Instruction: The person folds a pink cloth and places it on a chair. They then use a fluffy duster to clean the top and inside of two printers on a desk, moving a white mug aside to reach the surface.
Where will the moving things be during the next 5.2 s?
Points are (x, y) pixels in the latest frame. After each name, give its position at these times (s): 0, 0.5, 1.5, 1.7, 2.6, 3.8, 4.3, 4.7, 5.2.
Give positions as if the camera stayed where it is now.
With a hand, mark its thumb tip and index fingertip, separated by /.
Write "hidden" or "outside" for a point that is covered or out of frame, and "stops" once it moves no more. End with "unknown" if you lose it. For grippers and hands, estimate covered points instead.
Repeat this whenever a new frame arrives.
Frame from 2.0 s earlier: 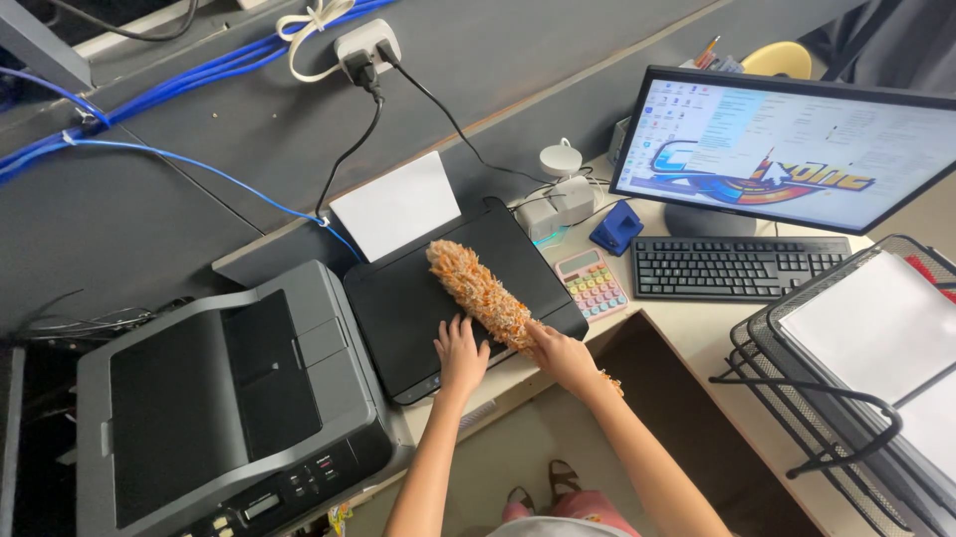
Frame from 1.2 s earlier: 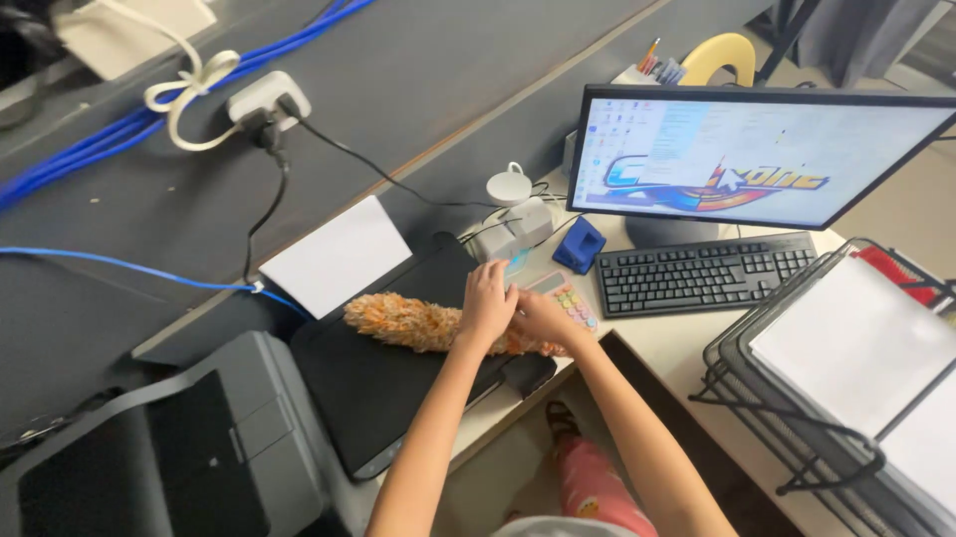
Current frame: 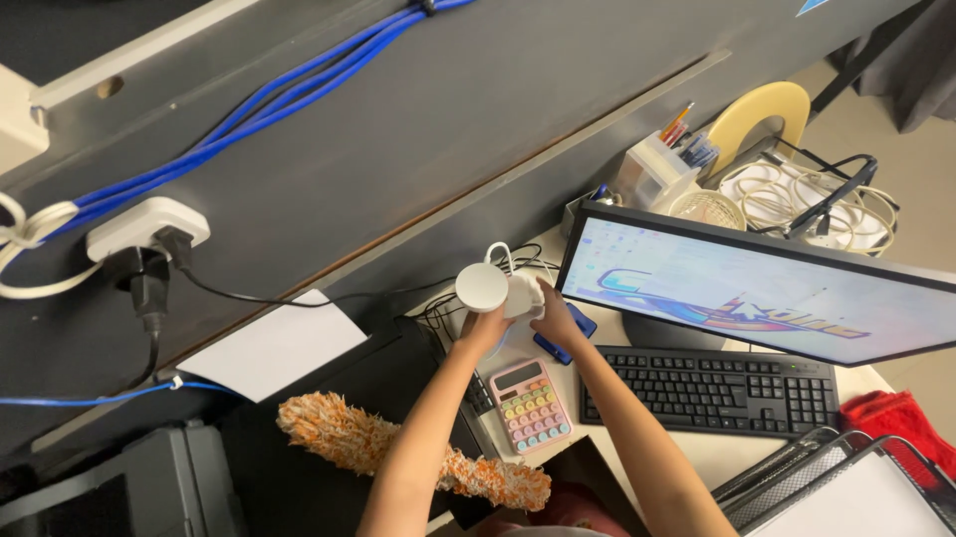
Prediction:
orange and white fluffy duster: (411, 452) (411, 452) (411, 452) (411, 452) (418, 467) outside outside outside outside
small gray speaker with blue light: (518, 297) (512, 311) (459, 311) (461, 310) (478, 337) stops
left hand: (515, 321)/(506, 276) (492, 334)/(488, 289) (448, 333)/(445, 294) (450, 337)/(442, 299) (382, 507)/(369, 488) outside outside outside outside
right hand: (532, 320)/(540, 279) (517, 341)/(523, 288) (468, 336)/(487, 305) (472, 337)/(486, 304) (438, 529)/(407, 478) outside outside outside outside

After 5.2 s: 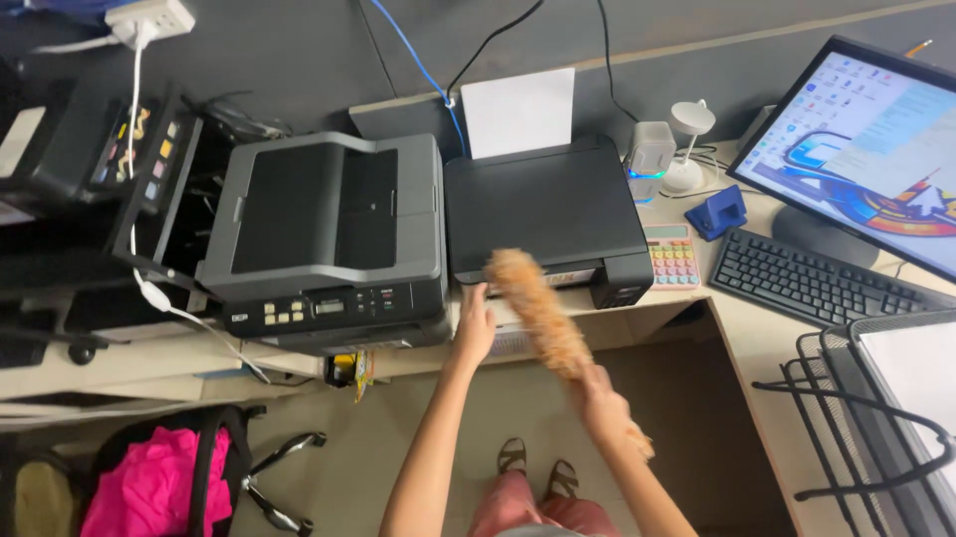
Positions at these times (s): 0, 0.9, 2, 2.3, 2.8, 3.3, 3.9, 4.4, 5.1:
orange and white fluffy duster: (565, 354) (650, 339) (566, 194) (569, 181) (531, 126) (524, 126) (578, 145) (637, 118) (657, 188)
black scanner lid with white underside: (541, 210) (513, 215) (502, 108) (503, 98) (534, 84) (525, 74) stops
left hand: (488, 310)/(482, 284) (529, 264)/(539, 258) (489, 124)/(493, 97) (487, 113)/(489, 99) (454, 114)/(436, 98) (445, 133)/(417, 110) (475, 122)/(452, 99) (529, 107)/(517, 72) (561, 148)/(557, 141)
right hand: (578, 381)/(581, 358) (649, 365)/(665, 340) (567, 217)/(580, 192) (579, 205)/(588, 179) (561, 130)/(540, 111) (557, 122)/(540, 106) (606, 139)/(587, 125) (652, 143)/(655, 124) (672, 197)/(670, 177)

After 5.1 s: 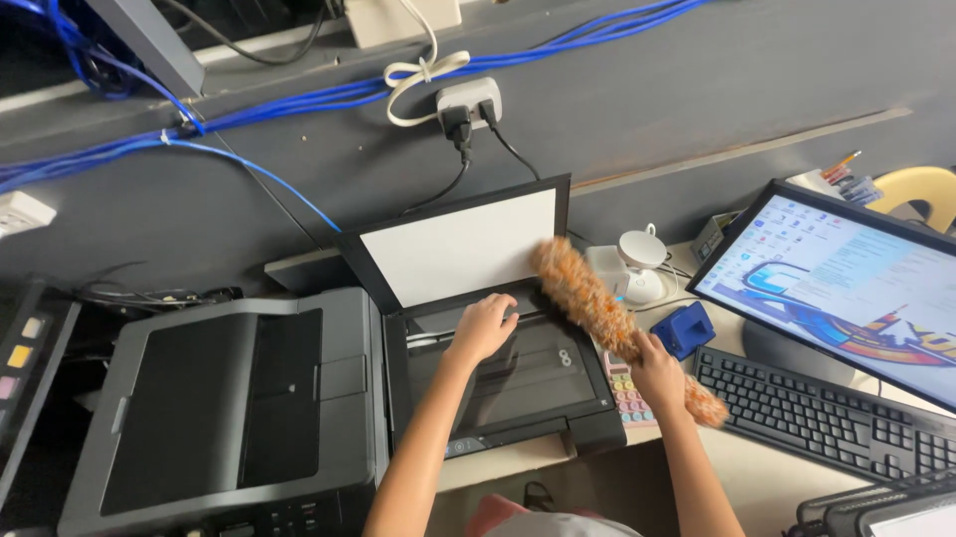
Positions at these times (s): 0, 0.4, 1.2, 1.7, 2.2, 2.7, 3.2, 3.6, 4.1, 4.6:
orange and white fluffy duster: (621, 334) (574, 352) (489, 392) (461, 422) (477, 402) (481, 382) (486, 374) (513, 343) (521, 336) (545, 346)
left hand: (516, 316)/(510, 305) (508, 336)/(499, 323) (421, 386)/(415, 364) (411, 378)/(411, 362) (410, 383)/(412, 370) (390, 375)/(383, 358) (360, 376)/(375, 358) (369, 371)/(383, 359) (396, 343)/(395, 337) (427, 364)/(428, 337)
right hand: (639, 356)/(633, 333) (589, 363)/(572, 343) (487, 406)/(490, 379) (457, 443)/(455, 412) (473, 411)/(477, 385) (479, 392)/(465, 373) (488, 382)/(472, 363) (523, 351)/(506, 334) (535, 338)/(509, 325) (538, 350)/(517, 334)

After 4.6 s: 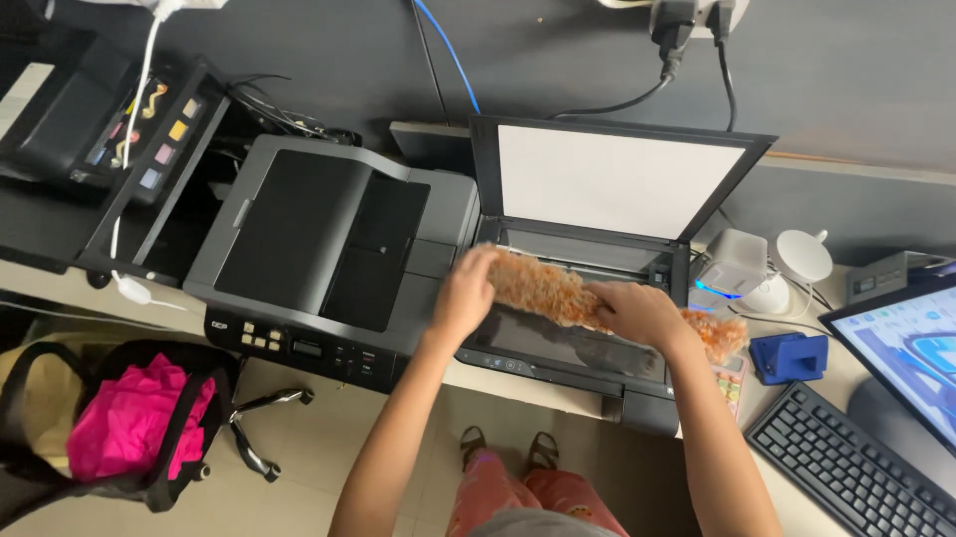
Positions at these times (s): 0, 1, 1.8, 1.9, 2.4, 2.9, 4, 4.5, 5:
orange and white fluffy duster: (609, 309) (562, 287) (606, 308) (617, 301) (565, 295) (549, 299) (560, 313) (549, 301) (551, 298)
left hand: (484, 281)/(494, 255) (514, 285)/(487, 246) (519, 300)/(483, 255) (521, 300)/(489, 257) (504, 267)/(482, 224) (499, 236)/(491, 226) (500, 257)/(485, 233) (495, 258)/(478, 217) (509, 247)/(481, 219)
right hand: (600, 311)/(585, 285) (553, 289)/(547, 263) (587, 320)/(569, 289) (604, 300)/(584, 278) (565, 294)/(554, 270) (552, 299)/(546, 271) (565, 316)/(566, 287) (556, 302)/(552, 271) (558, 306)/(556, 272)

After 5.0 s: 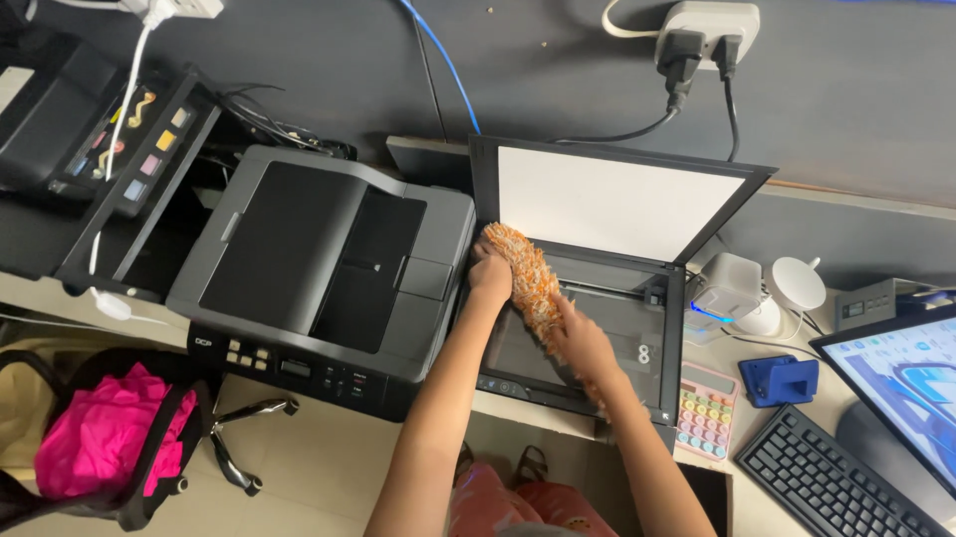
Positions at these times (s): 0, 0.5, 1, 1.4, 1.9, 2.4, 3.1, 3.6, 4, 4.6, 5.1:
orange and white fluffy duster: (548, 318) (591, 336) (602, 372) (605, 437) (584, 464) (599, 503) (581, 406) (529, 365) (640, 376) (734, 377) (714, 379)
left hand: (506, 264)/(479, 234) (467, 285)/(473, 266) (470, 328)/(480, 313) (487, 372)/(495, 343) (483, 383)/(478, 347) (519, 412)/(517, 374) (501, 363)/(479, 326) (515, 325)/(495, 290) (522, 300)/(503, 268) (564, 281)/(562, 252) (615, 283)/(623, 249)
right hand: (556, 328)/(555, 293) (607, 351)/(573, 331) (607, 387)/(574, 360) (579, 453)/(571, 417) (569, 500)/(588, 461) (595, 533)/(618, 505) (561, 405)/(587, 385) (531, 383)/(530, 349) (619, 381)/(614, 342) (710, 357)/(712, 333) (688, 376)/(717, 344)

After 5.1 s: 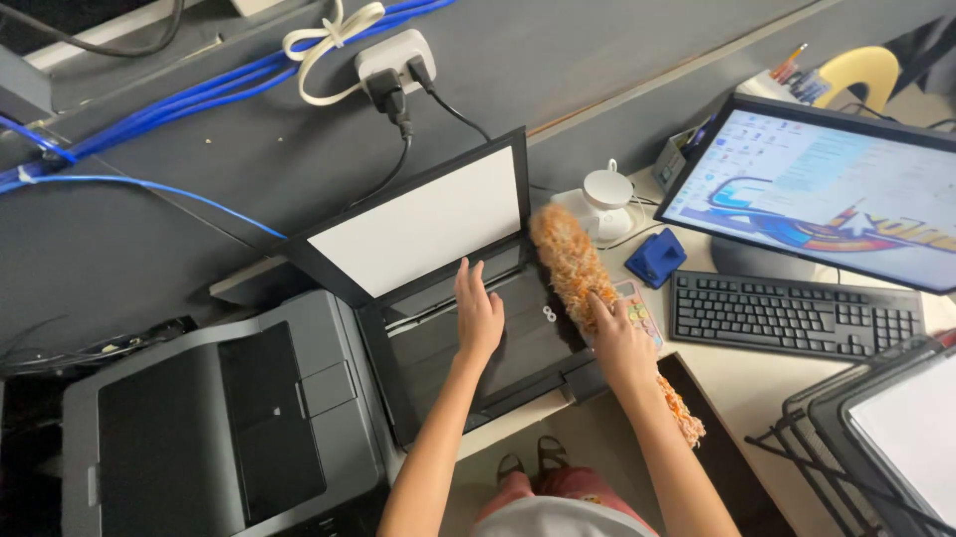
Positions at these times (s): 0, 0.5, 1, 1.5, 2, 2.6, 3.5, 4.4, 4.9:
orange and white fluffy duster: (609, 321) (601, 340) (591, 320) (705, 428) (687, 430) (647, 440) (642, 467) (631, 428) (629, 429)
left hand: (493, 294)/(479, 263) (536, 300)/(532, 264) (537, 298)/(533, 259) (562, 328)/(568, 317) (558, 340)/(560, 322) (530, 380)/(529, 357) (493, 414)/(488, 391) (472, 407)/(476, 399) (473, 405)/(482, 399)
right hand: (592, 331)/(594, 292) (587, 350)/(582, 318) (586, 326)/(576, 295) (692, 445)/(673, 393) (669, 448)/(669, 403) (661, 462)/(662, 423) (650, 491)/(642, 443) (630, 454)/(600, 419) (626, 452)/(592, 416)

